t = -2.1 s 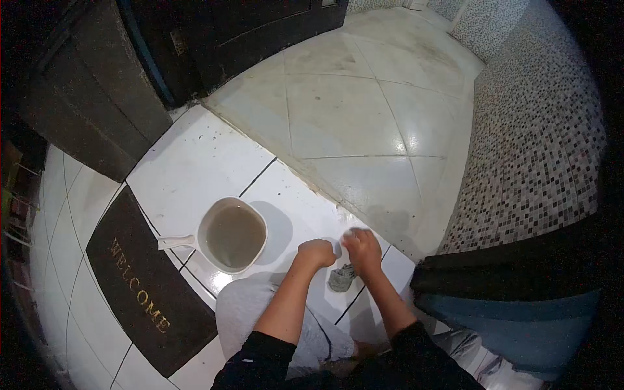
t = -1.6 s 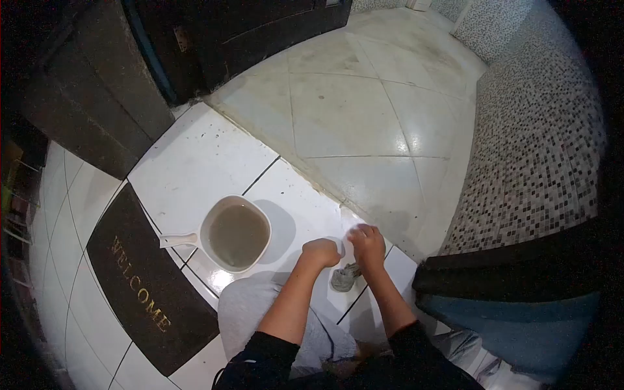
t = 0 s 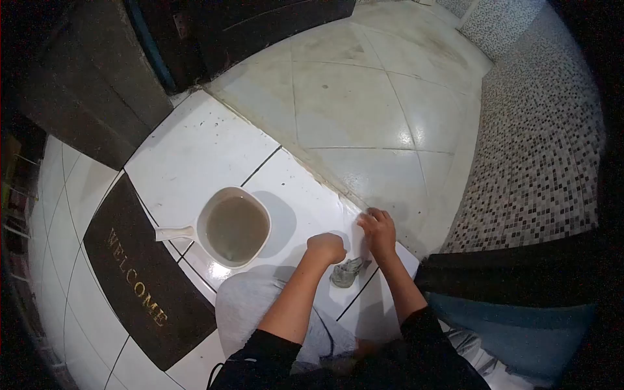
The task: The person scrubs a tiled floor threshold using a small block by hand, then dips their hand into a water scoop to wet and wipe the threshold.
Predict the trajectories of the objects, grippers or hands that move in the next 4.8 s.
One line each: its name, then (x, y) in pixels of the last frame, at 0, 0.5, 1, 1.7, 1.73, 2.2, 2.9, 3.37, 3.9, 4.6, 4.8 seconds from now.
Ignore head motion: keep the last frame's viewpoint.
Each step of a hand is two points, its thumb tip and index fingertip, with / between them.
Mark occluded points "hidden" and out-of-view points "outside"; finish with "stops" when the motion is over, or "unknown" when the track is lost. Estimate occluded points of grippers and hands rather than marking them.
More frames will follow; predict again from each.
small white scrubbing block: (362, 217) (358, 215) (356, 212) (339, 190) (339, 191) (335, 190) (362, 210) (364, 211) (374, 220) (357, 206) (372, 222)
right hand: (360, 222)/(361, 215) (355, 218)/(357, 211) (352, 215)/(355, 209) (340, 199)/(342, 192) (341, 201)/(343, 194) (338, 199)/(340, 193) (357, 212)/(360, 206) (364, 216)/(365, 211) (370, 224)/(371, 217) (358, 216)/(360, 209) (370, 229)/(371, 222)

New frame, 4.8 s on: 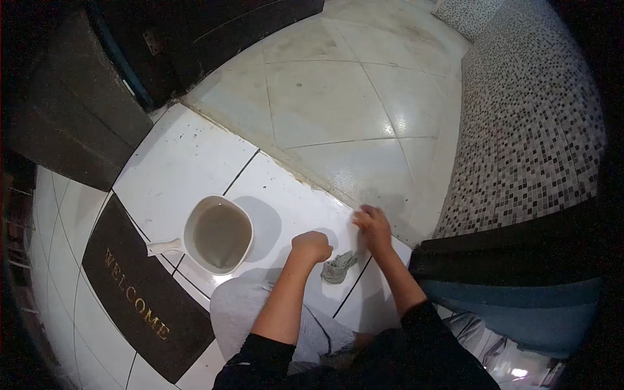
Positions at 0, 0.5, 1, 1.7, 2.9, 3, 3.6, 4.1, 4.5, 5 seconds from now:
small white scrubbing block: (357, 215) (355, 213) (352, 215) (434, 305) hidden hidden hidden (378, 223) (348, 214) (227, 247)
left hand: (331, 249)/(319, 249) (330, 250)/(318, 249) (330, 250)/(316, 249) (326, 245)/(327, 225) (233, 374)/(214, 366) (233, 374)/(215, 365) (225, 368)/(212, 359) (172, 384)/(152, 382) (196, 295)/(174, 285) (211, 259)/(203, 252)
right hand: (356, 222)/(356, 215) (355, 220)/(355, 213) (354, 222)/(355, 215) (431, 310)/(438, 301) unknown

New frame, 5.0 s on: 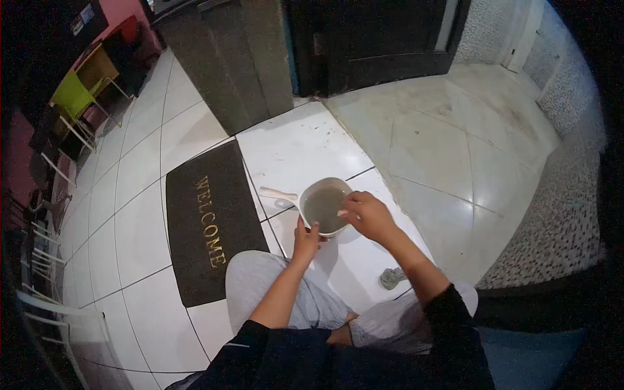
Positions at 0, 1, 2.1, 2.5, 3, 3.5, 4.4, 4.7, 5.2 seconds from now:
small white scrubbing block: (343, 213) (406, 203) (397, 198) (398, 202) (399, 204) (393, 200) (394, 198) (404, 213) (403, 210)
left hand: (315, 221)/(307, 215) (376, 250)/(374, 233) unknown
right hand: (346, 216)/(346, 210) (402, 206)/(404, 199) (398, 209)/(398, 205) (400, 212)/(402, 207) (400, 213)/(403, 209) (395, 209)/(396, 206) (395, 206)/(396, 202) (403, 220)/(403, 214) (402, 218)/(404, 213)

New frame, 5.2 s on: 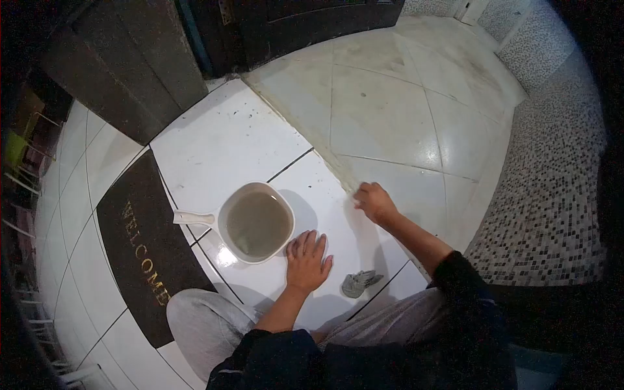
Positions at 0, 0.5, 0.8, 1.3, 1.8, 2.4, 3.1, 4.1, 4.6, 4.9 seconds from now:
small white scrubbing block: (357, 199) (355, 195) (371, 212) (368, 208) (358, 198) (351, 189) (362, 201) (364, 204) (349, 189) (356, 206)
right hand: (358, 209)/(359, 203) (357, 207)/(358, 199) (369, 218)/(369, 210) (368, 216)/(368, 211) (360, 210)/(361, 203) (352, 201)/(354, 193) (362, 209)/(363, 200) (366, 216)/(366, 208) (351, 201)/(353, 195) (355, 212)/(356, 205)

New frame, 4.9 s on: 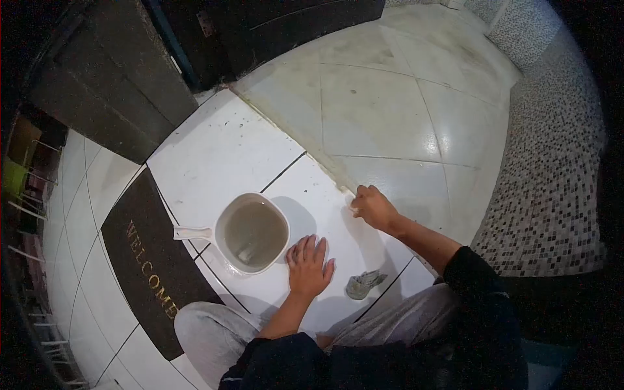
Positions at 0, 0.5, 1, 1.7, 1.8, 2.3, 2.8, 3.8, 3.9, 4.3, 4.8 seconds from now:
small white scrubbing block: (354, 207) (346, 199) (345, 192) (342, 192) (351, 201) (349, 198) (345, 194) (343, 190) (331, 175) (337, 180) (335, 180)
right hand: (353, 212)/(354, 206) (346, 206)/(345, 198) (348, 203)/(347, 198) (343, 200)/(345, 193) (351, 208)/(352, 201) (352, 207)/(351, 198) (345, 201)/(345, 193) (342, 196)/(341, 187) (334, 186)/(333, 177) (336, 188)/(338, 181) (337, 189)/(338, 182)

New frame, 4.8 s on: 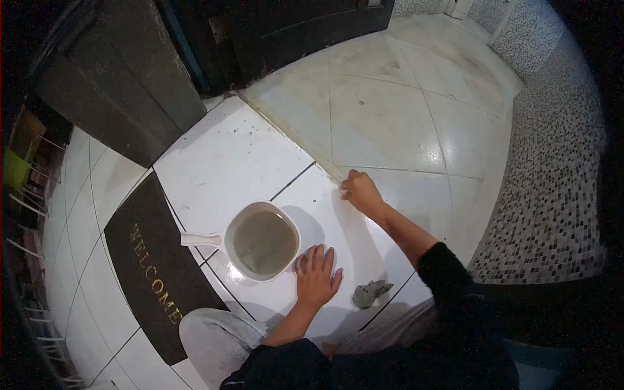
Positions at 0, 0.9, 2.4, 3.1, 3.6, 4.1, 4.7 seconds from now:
small white scrubbing block: (343, 190) (356, 207) (354, 217) (336, 205) (344, 216) (344, 216) (351, 218)
right hand: (345, 199)/(346, 193) (357, 214)/(357, 208) (354, 226)/(354, 219) (339, 214)/(338, 206) (346, 224)/(343, 218) (347, 223)/(344, 218) (355, 230)/(350, 208)

